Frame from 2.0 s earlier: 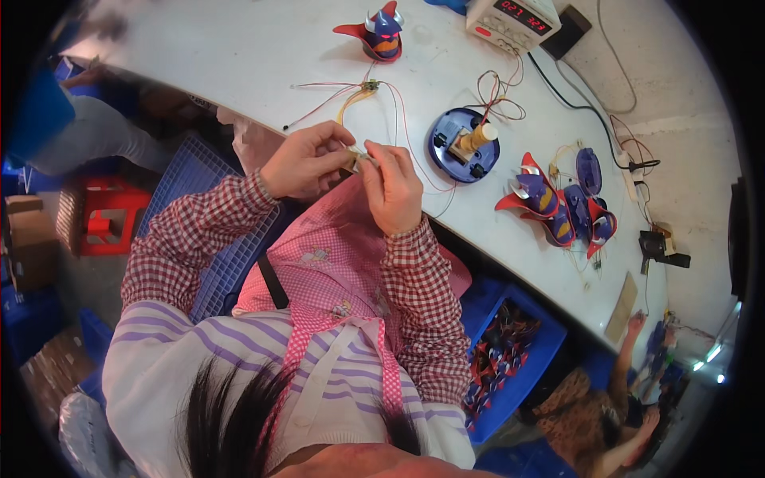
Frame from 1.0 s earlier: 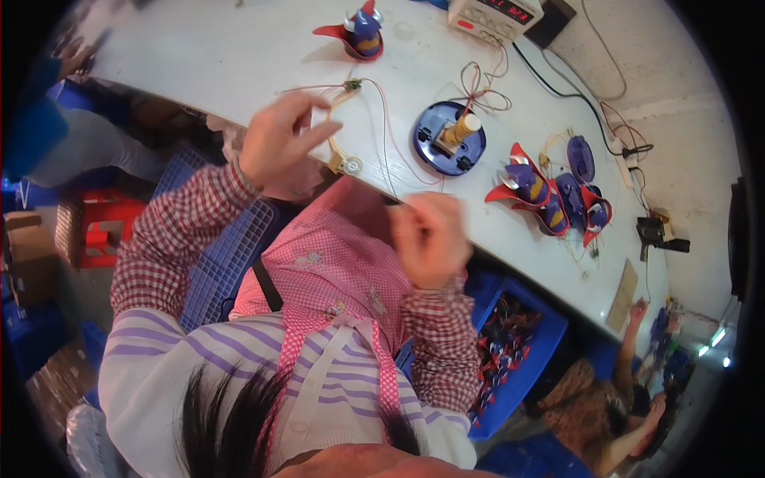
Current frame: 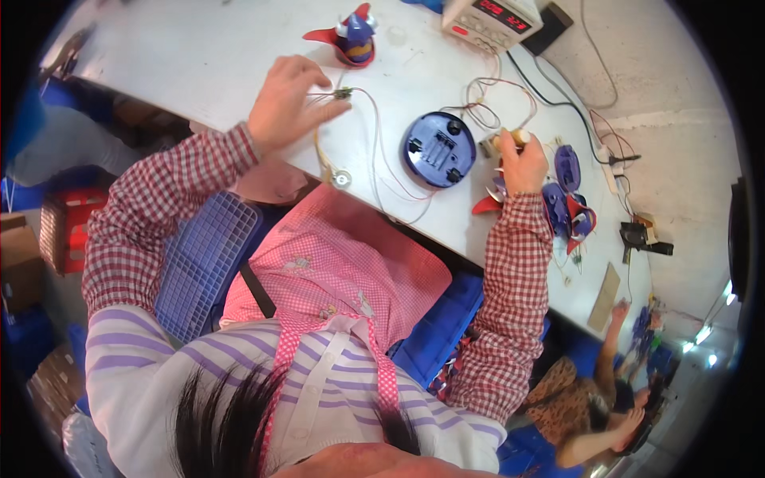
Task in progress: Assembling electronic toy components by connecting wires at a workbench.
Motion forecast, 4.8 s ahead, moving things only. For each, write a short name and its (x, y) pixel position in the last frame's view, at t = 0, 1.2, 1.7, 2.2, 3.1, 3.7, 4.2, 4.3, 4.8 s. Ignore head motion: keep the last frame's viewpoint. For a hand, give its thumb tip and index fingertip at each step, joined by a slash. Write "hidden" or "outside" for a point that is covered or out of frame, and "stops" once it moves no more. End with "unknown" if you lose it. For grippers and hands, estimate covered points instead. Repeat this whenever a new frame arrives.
purple toy figure with red cape: (353, 38) (439, 121) (203, 19) outside hidden hidden hidden hidden hidden
round purple toy base: (439, 151) (436, 154) (195, 29) outside hidden hidden hidden hidden hidden
purple toy figure with red cape: (497, 194) (497, 194) (497, 194) (497, 194) (488, 186) (439, 222) (416, 201) (411, 204) (271, 81)
round purple toy base: (568, 167) (568, 167) (568, 167) (568, 167) (568, 167) (568, 161) (584, 165) (598, 169) (552, 188)
small circuit board with wires and speaker: (527, 165) (527, 165) (527, 165) (527, 165) (527, 165) (495, 217) (483, 194) (484, 199) (350, 120)
purple toy figure with red cape: (536, 218) (536, 218) (536, 218) (539, 210) (532, 273) stops
left hand: (345, 116)/(334, 74) (429, 143)/(430, 112) (232, 41)/(240, 19) (195, 19)/(193, 2) (481, 207)/(517, 176) (429, 247)/(480, 198) (416, 236)/(461, 165) (407, 240)/(462, 165) (258, 99)/(325, 41)
right hand: (506, 133)/(521, 133) (465, 137)/(475, 134) (346, 109)/(360, 81) (542, 207)/(555, 200) (543, 240)/(557, 224) (554, 161)/(582, 143) (579, 152)/(612, 148) (591, 152)/(622, 153) (578, 174)/(577, 161)

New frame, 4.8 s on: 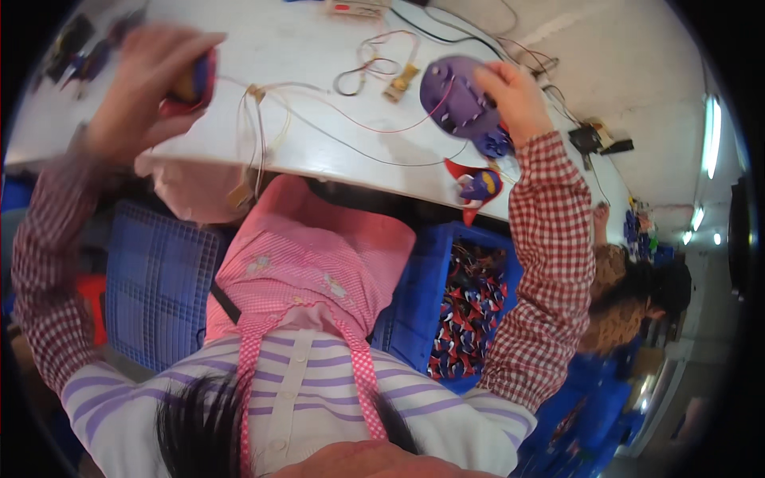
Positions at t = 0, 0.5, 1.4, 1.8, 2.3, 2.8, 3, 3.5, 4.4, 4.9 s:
wooden-handled power test probe: (400, 82) (400, 82) (397, 91) (369, 131) (347, 111) (357, 114) stops
purple toy figure with red cape: (189, 81) (221, 56) (218, 65) stops
round purple toy base: (460, 97) (360, 131) (355, 126) (359, 129) (335, 131) (353, 123) stops
left hand: (183, 98)/(217, 37) (222, 76)/(240, 66) (337, 96)/(335, 81) (339, 107)/(334, 103) (323, 101)/(323, 98) (250, 138)/(259, 122) (209, 204)/(211, 192) (224, 205)/(220, 189) (215, 168)/(207, 145) (203, 151)/(203, 140)
right hand: (478, 74)/(477, 69) (351, 114)/(353, 100) (385, 91)/(395, 83) (357, 132)/(360, 115) (339, 121)/(347, 110) (341, 132)/(362, 105) (327, 179)/(339, 160) (305, 207)/(304, 199) (267, 103)/(269, 90) (264, 97)/(265, 91)

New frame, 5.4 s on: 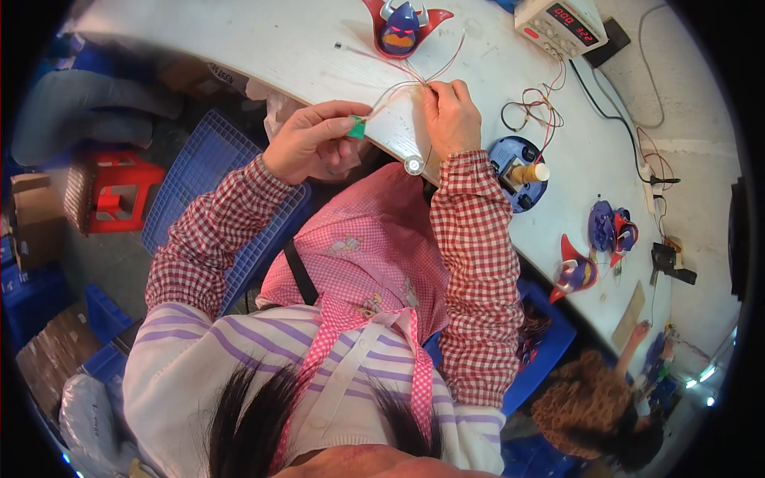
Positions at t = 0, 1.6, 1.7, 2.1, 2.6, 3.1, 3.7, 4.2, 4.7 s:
left hand: (350, 120)/(362, 115) (386, 156)/(388, 142) (384, 156)/(386, 142) (377, 158)/(377, 142) (373, 159)/(374, 143) (380, 157)/(382, 144) (372, 162)/(380, 147) (382, 165)/(390, 149) (375, 134)/(376, 108)

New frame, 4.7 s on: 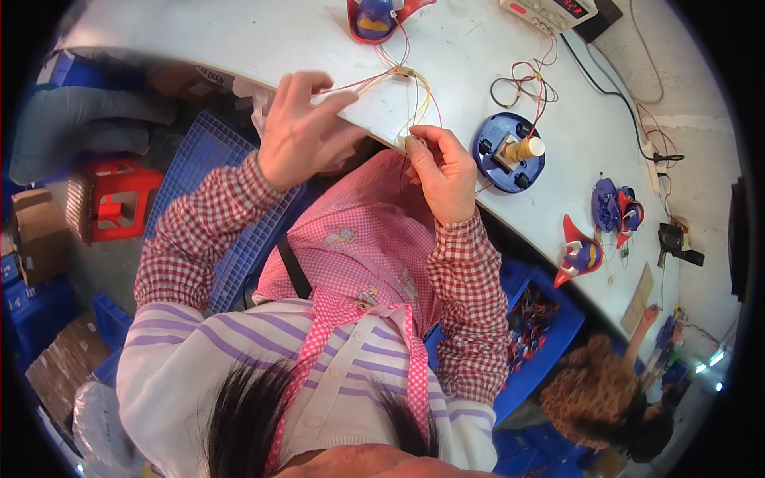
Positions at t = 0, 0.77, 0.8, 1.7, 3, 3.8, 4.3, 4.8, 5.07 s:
small circuit board with wires and speaker: (402, 73) (405, 71) (405, 70) (409, 72) (413, 70) (417, 67) (416, 69) (410, 70) (405, 72)
left hand: (358, 120)/(356, 93) (400, 72)/(409, 66) (400, 72)/(409, 65) (340, 113)/(349, 91) (399, 72)/(416, 63) (341, 121)/(342, 133) (357, 126)/(360, 132) (369, 142)/(369, 149) (372, 146)/(371, 154)
right hand: (412, 145)/(412, 133) (408, 144)/(409, 132) (408, 144)/(410, 132) (406, 146)/(408, 135) (408, 142)/(410, 129) (371, 145)/(372, 126) (376, 153)/(378, 139) (388, 158)/(391, 146) (391, 160)/(396, 146)

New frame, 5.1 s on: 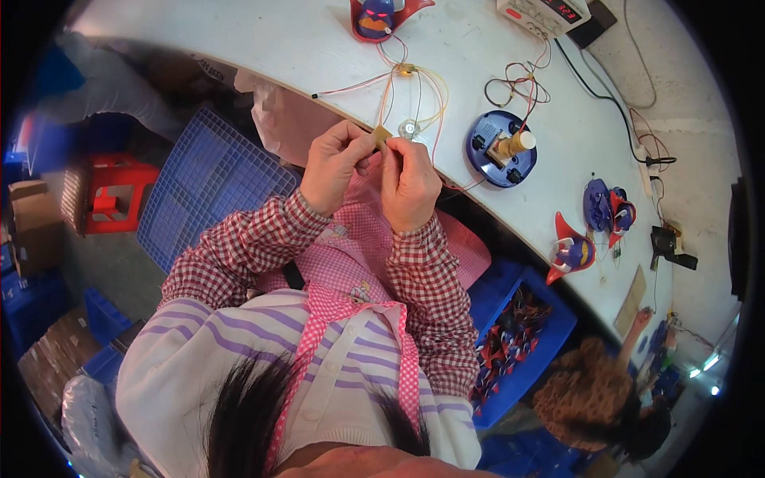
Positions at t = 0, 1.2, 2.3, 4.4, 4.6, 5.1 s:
wooden-handled power test probe: (510, 146) (500, 164) (555, 144) stops
purple toy figure with red cape: (375, 17) (375, 17) (389, 7) outside outside hidden
round purple toy base: (501, 148) (509, 145) (511, 144) (181, 4) outside hidden
small circuit board with wires and speaker: (404, 71) (419, 67) (400, 72) hidden hidden hidden
left hand: (370, 139)/(368, 147) (478, 176)/(503, 111) (399, 36)/(368, 2) outside outside (389, 185)/(417, 161)
right hand: (387, 153)/(393, 139) (496, 149)/(507, 145) (401, 82)/(413, 73) (389, 98)/(402, 81) (394, 92)/(405, 84) (555, 238)/(573, 231)

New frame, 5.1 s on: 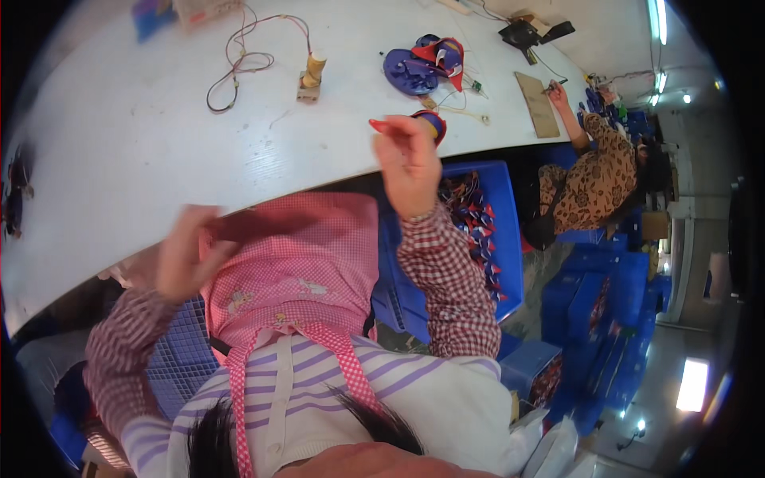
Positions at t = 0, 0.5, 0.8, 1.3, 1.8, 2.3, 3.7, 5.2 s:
wooden-handled power test probe: (311, 80) (311, 80) (311, 80) (311, 80) (311, 80) (311, 80) (311, 80) (279, 110)
purple toy figure with red cape: (445, 59) (445, 59) (445, 53) (436, 63) (469, 32) (563, 14) (139, 110) (147, 131)
round purple toy base: (427, 44) (427, 44) (445, 41) (472, 36) (495, 34) (605, 46) (276, 118) (280, 120)
small circuit board with wires and speaker: hidden (473, 78) (475, 76) (480, 73) (485, 69) (567, 37) (131, 196) (131, 196)
left hand: (227, 245)/(222, 211) (412, 57)/(401, 39) (457, 66)/(430, 37) (447, 76)/(434, 42) (471, 53)/(457, 12) (574, 7)/outside (133, 122)/(159, 98) (236, 117)/(236, 106)
right hand: (376, 143)/(386, 120) (476, 85)/(477, 82) (483, 43)/(482, 43) (419, 36)/(413, 38) (504, 32)/(512, 38) (612, 62)/(605, 62) (329, 92)/(349, 70) (266, 122)/(268, 103)

